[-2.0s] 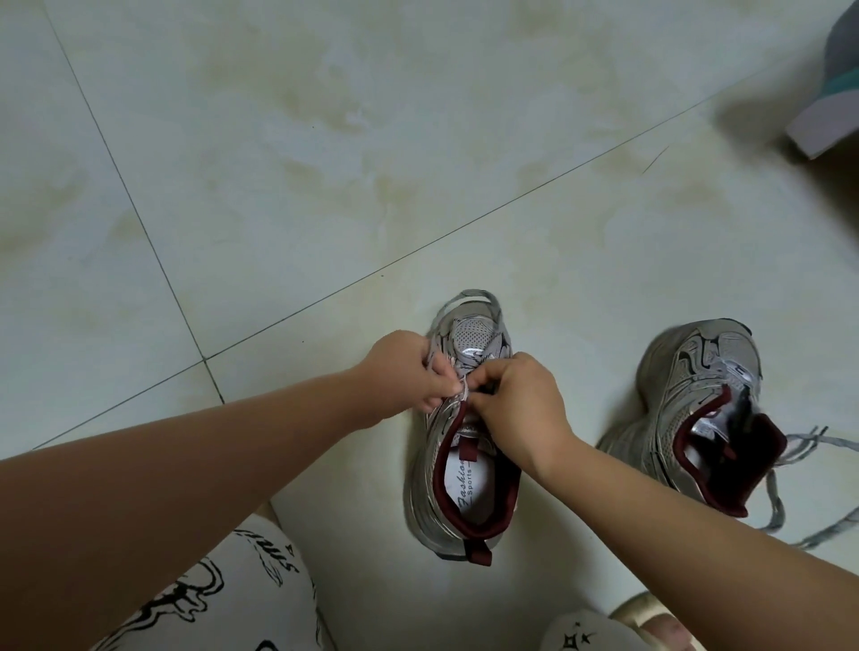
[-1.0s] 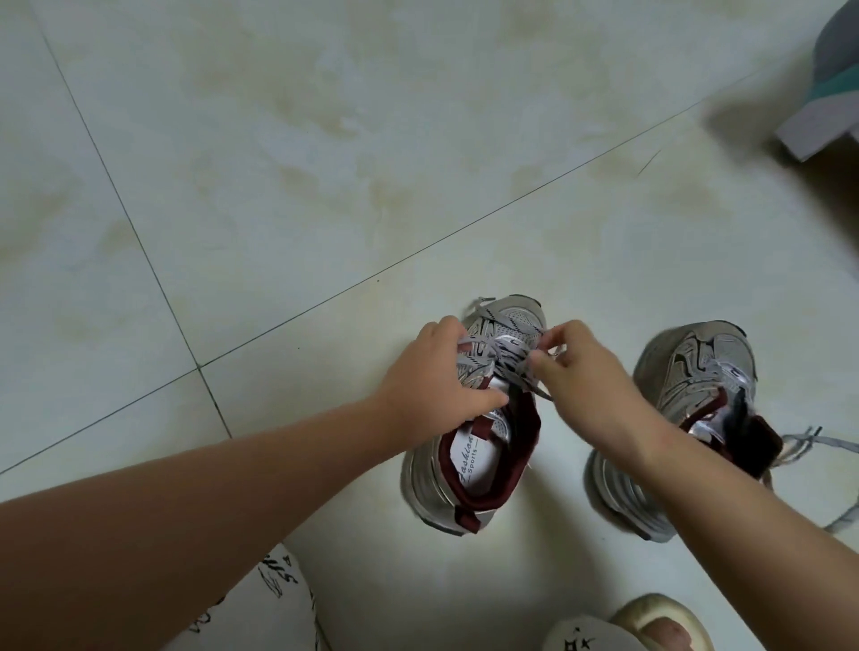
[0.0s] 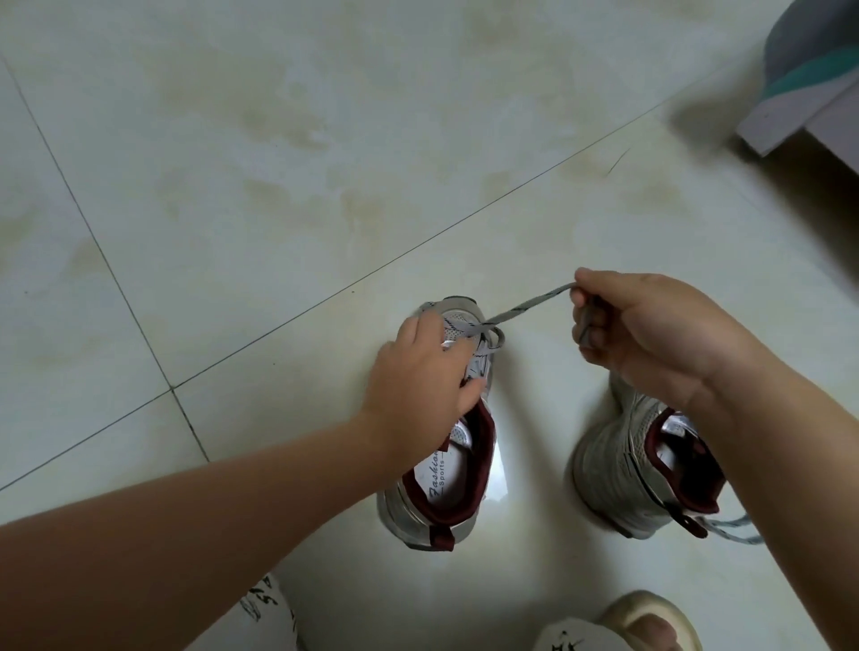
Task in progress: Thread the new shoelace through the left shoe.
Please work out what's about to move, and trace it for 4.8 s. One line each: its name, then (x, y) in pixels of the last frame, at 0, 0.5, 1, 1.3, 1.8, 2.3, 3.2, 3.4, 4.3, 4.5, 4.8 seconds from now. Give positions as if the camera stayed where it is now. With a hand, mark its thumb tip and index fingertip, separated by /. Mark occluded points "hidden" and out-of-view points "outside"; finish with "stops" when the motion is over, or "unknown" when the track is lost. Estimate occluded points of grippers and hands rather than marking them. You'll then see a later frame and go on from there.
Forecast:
gray sneaker with maroon lining: (454, 432) (450, 421) (447, 424) (454, 422) (447, 418) (460, 436) (451, 432) (451, 432) (438, 422) stops
gray patterned shoelace: (491, 323) (506, 311) (480, 351) (493, 332) (452, 368) (479, 356) (474, 359) (472, 358) (447, 370) stops
left hand: (473, 372)/(458, 355) (473, 331)/(469, 360) (480, 398)/(470, 356) (481, 356)/(473, 363) (291, 329)/(237, 324) (483, 375)/(468, 384) (472, 390)/(469, 396) (455, 385)/(453, 411) (418, 339)/(402, 340) (356, 279)/(345, 285) (440, 384)/(436, 382)
right hand: (567, 277)/(578, 303) (600, 294)/(564, 269) (618, 280)/(583, 257) (600, 286)/(568, 264) (525, 351)/(508, 352) (508, 377)/(492, 379) (506, 421)/(506, 417) (491, 410)/(490, 409) (469, 397)/(499, 362) (467, 397)/(491, 373) (469, 372)/(477, 399)

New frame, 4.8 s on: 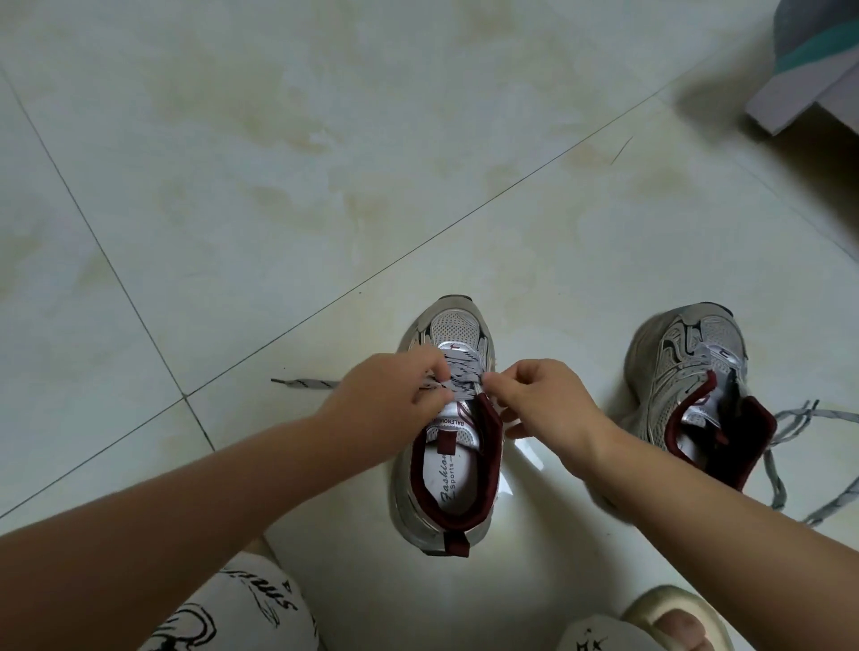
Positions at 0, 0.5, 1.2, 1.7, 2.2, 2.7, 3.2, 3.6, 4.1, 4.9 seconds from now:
gray sneaker with maroon lining: (451, 424) (457, 431) (461, 426) (463, 425) (465, 434) (460, 433) (452, 426) (456, 434) stops
gray patterned shoelace: (460, 372) (454, 376) (464, 370) (466, 369) (486, 355) (482, 357) (480, 379) (472, 372) (478, 375) (481, 375)
left hand: (451, 383)/(446, 381) (456, 407)/(447, 403) (449, 410)/(445, 393) (452, 411)/(447, 390) (475, 369)/(467, 376) (459, 391)/(469, 398) (467, 371)/(467, 368) (487, 398)/(441, 400) (479, 392)/(469, 385) (470, 400)/(472, 413)
right hand: (480, 369)/(489, 397) (531, 274)/(530, 285) (492, 356)/(501, 365) (515, 322)/(524, 346) (488, 384)/(497, 391) (491, 373)/(501, 383) (488, 411)/(494, 391) (488, 379)/(495, 401) (497, 373)/(504, 377) (495, 391)/(492, 374)

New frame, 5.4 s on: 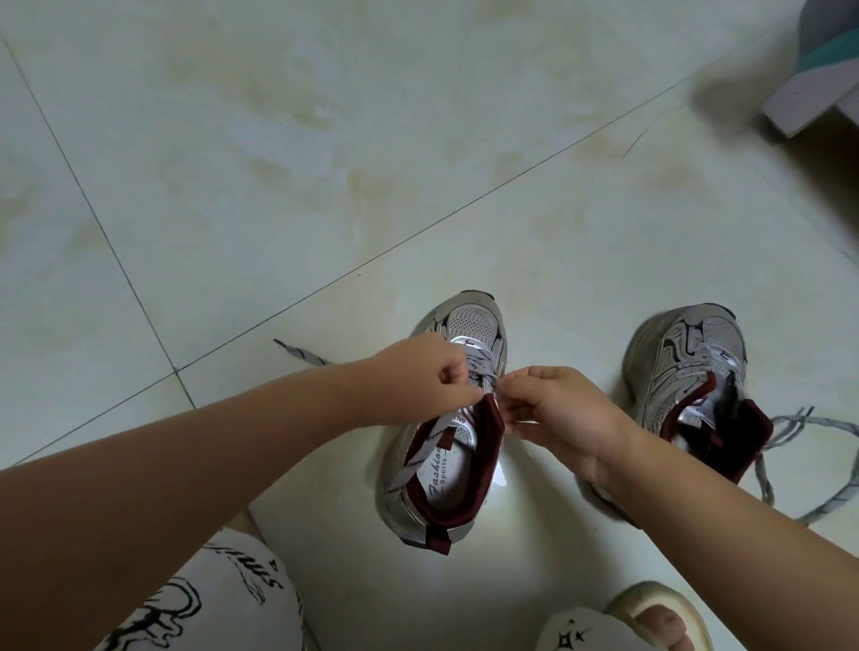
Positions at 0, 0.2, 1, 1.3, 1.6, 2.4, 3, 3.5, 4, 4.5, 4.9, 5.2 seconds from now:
gray patterned shoelace: (476, 364) (480, 359) (479, 353) (463, 364) (461, 356) (469, 347) (458, 353) (467, 349) (467, 348) (457, 357) (460, 353) (455, 360)
left hand: (476, 391)/(455, 400) (490, 385)/(450, 407) (481, 365)/(463, 381) (421, 324)/(433, 306) (432, 366)/(422, 370) (413, 345)/(401, 372) (429, 364)/(429, 370) (445, 377)/(431, 369) (444, 370)/(438, 374) (435, 391)/(411, 372) (430, 387)/(416, 367) (411, 379)/(411, 368)
right hand: (490, 390)/(493, 393) (490, 386)/(492, 391) (461, 398)/(455, 381) (560, 309)/(554, 338) (545, 322)/(589, 291) (520, 274)/(517, 314) (456, 389)/(453, 391) (445, 382)/(441, 387) (447, 379)/(451, 402) (493, 362)/(495, 375) (579, 305)/(575, 312) (641, 275)/(681, 280)

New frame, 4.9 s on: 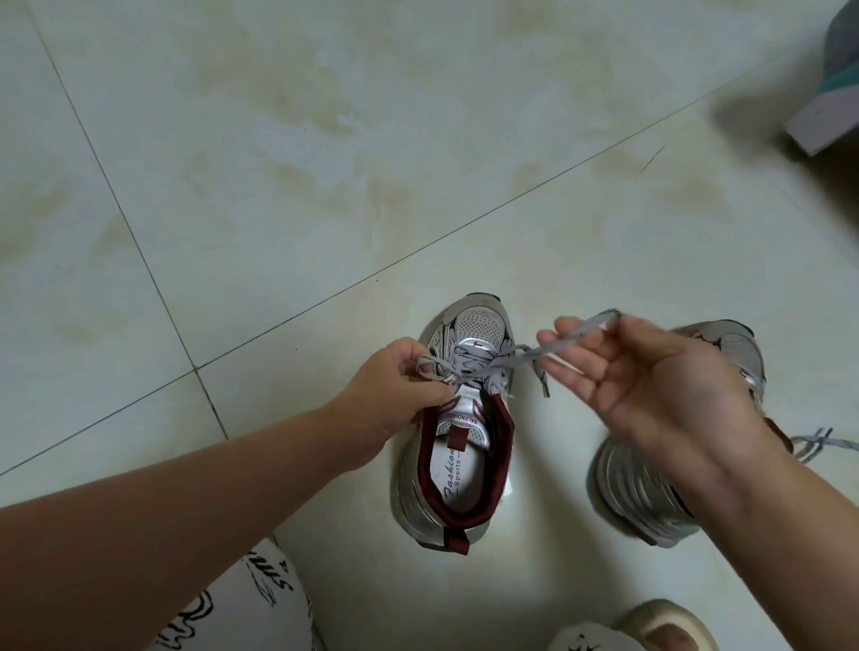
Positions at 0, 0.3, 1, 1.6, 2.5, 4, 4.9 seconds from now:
gray sneaker with maroon lining: (460, 417) (458, 420) (465, 424) (480, 433) (469, 421) (485, 439) (457, 424)
gray patterned shoelace: (481, 362) (475, 369) (483, 378) (509, 368) (483, 379) (492, 373) (465, 388)
left hand: (447, 395)/(435, 375) (428, 387)/(429, 375) (443, 389)/(450, 378) (490, 375)/(468, 374) (343, 283)/(329, 298) (499, 408)/(499, 397) (427, 356)/(422, 367)
right hand: (601, 319)/(598, 327) (665, 292)/(707, 299) (534, 342)/(534, 344) (490, 322)/(514, 342) (561, 343)/(548, 356) (500, 410)/(515, 411) (496, 395)/(505, 409)

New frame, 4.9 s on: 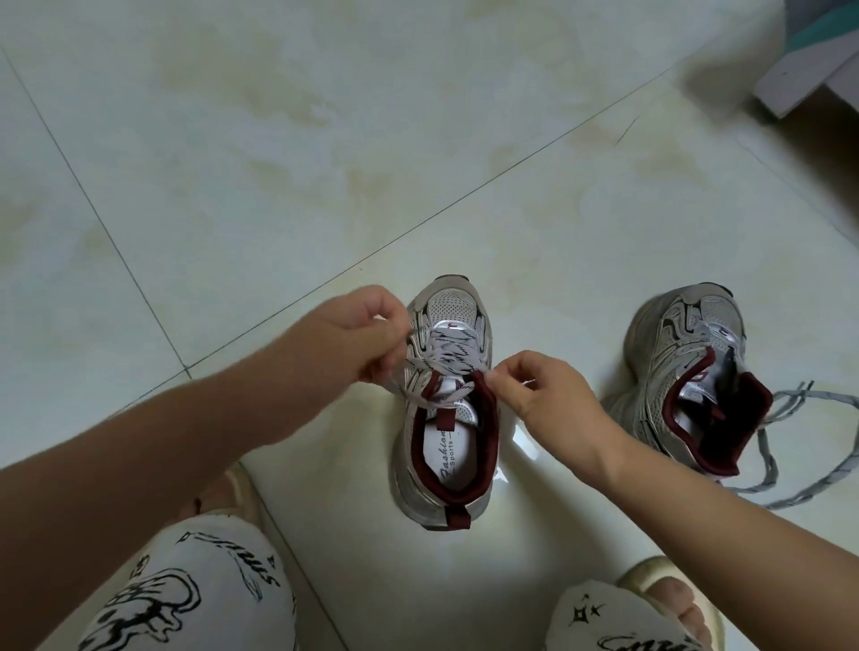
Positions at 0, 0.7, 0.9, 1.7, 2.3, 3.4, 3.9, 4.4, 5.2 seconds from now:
gray sneaker with maroon lining: (446, 400) (452, 409) (454, 410) (457, 418) (463, 414) (450, 395) stops
gray patterned shoelace: (447, 360) (457, 353) (461, 354) (476, 344) (476, 340) (453, 338) (449, 353) (457, 351) (445, 341)
left hand: (408, 333)/(402, 342) (463, 379)/(455, 384) (456, 379)/(459, 381) (480, 378)/(475, 381) (475, 360)/(473, 378) (454, 320)/(449, 319) (414, 351)/(427, 346) (445, 316)/(421, 340) (412, 354)/(412, 357)
right hand: (481, 369)/(491, 382) (482, 342)/(487, 360) (473, 373)/(486, 387) (478, 362)/(488, 381) (517, 346)/(513, 355) (489, 373)/(497, 346) (467, 395)/(463, 387) (533, 312)/(582, 274) (462, 318)/(496, 272)

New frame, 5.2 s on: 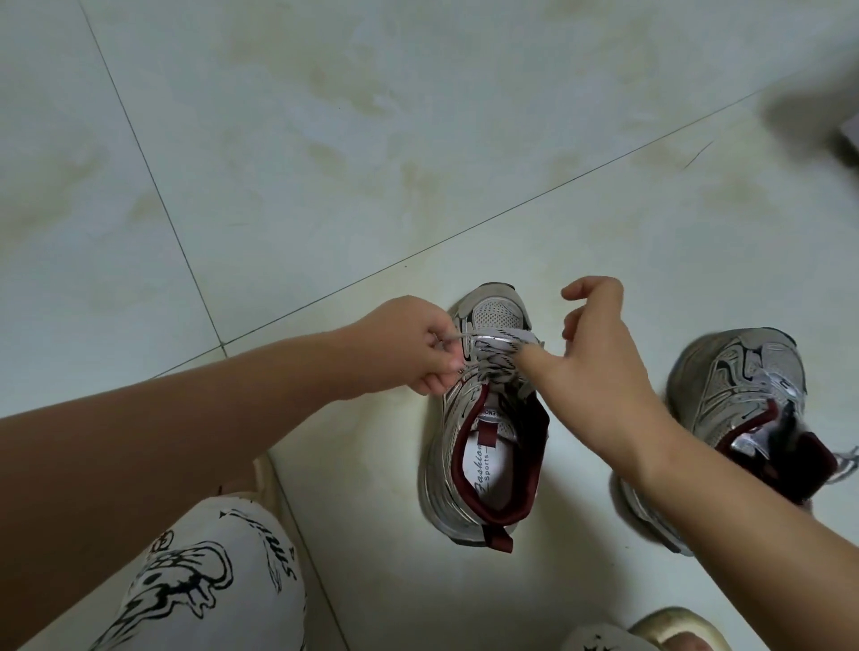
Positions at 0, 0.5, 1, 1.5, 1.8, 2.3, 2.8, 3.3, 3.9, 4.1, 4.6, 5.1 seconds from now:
gray sneaker with maroon lining: (486, 409) (474, 412) (475, 413) (480, 422) (478, 420) (485, 411) (488, 412) (511, 425) (494, 412) (496, 412) (494, 414) (488, 418)
gray patterned shoelace: (494, 356) (493, 361) (490, 359) (489, 362) (488, 364) (494, 368) (504, 364) (541, 355) (507, 368) (509, 368) (516, 374) (500, 364)
left hand: (455, 363)/(457, 367) (466, 371)/(465, 379) (480, 395)/(475, 381) (483, 419)/(475, 390) (478, 411)/(470, 383) (463, 400)/(461, 379) (445, 398)/(457, 398) (543, 379)/(523, 368) (483, 380)/(485, 385) (484, 384)/(492, 388) (490, 370)/(489, 380) (472, 401)/(490, 392)
right hand: (517, 336)/(560, 292) (490, 411)/(490, 409) (475, 392)/(474, 398) (497, 386)/(499, 402) (478, 396)/(484, 395) (525, 372)/(534, 391) (617, 308)/(643, 320) (563, 300)/(557, 285) (522, 385)/(519, 366) (519, 380)/(530, 378) (535, 402)/(574, 436) (516, 429)/(524, 414)

